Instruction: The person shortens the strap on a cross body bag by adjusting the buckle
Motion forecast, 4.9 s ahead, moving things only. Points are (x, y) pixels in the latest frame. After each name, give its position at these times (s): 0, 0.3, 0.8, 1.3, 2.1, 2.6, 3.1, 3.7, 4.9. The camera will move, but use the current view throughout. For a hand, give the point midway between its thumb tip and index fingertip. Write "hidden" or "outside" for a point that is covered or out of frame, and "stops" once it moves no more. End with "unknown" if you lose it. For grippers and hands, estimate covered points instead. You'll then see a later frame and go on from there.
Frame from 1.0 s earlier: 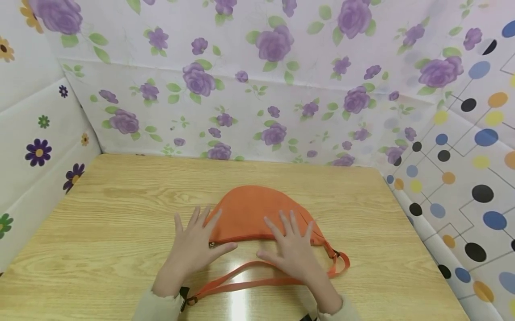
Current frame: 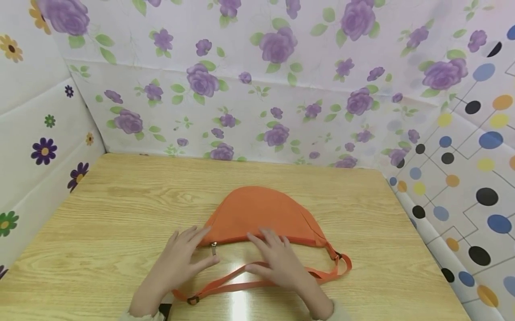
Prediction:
left hand: (215, 240) (210, 247) (205, 265) (197, 277) (191, 300) (189, 293) (197, 268) (214, 255) (226, 248)
right hand: (244, 247) (239, 252) (232, 260) (228, 267) (229, 275) (236, 273) (236, 260) (240, 256) (241, 255)

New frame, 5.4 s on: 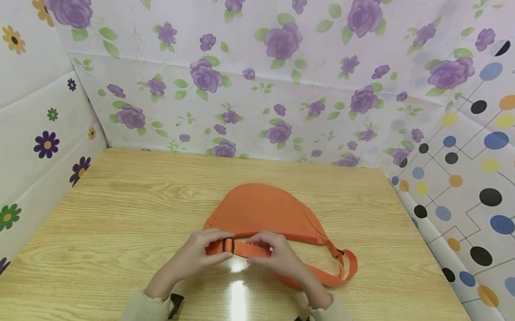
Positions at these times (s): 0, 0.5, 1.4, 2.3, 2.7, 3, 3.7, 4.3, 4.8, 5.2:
left hand: (232, 243) (237, 242) (238, 243) (240, 245) (241, 245) (242, 246) (245, 247) (241, 241) stops

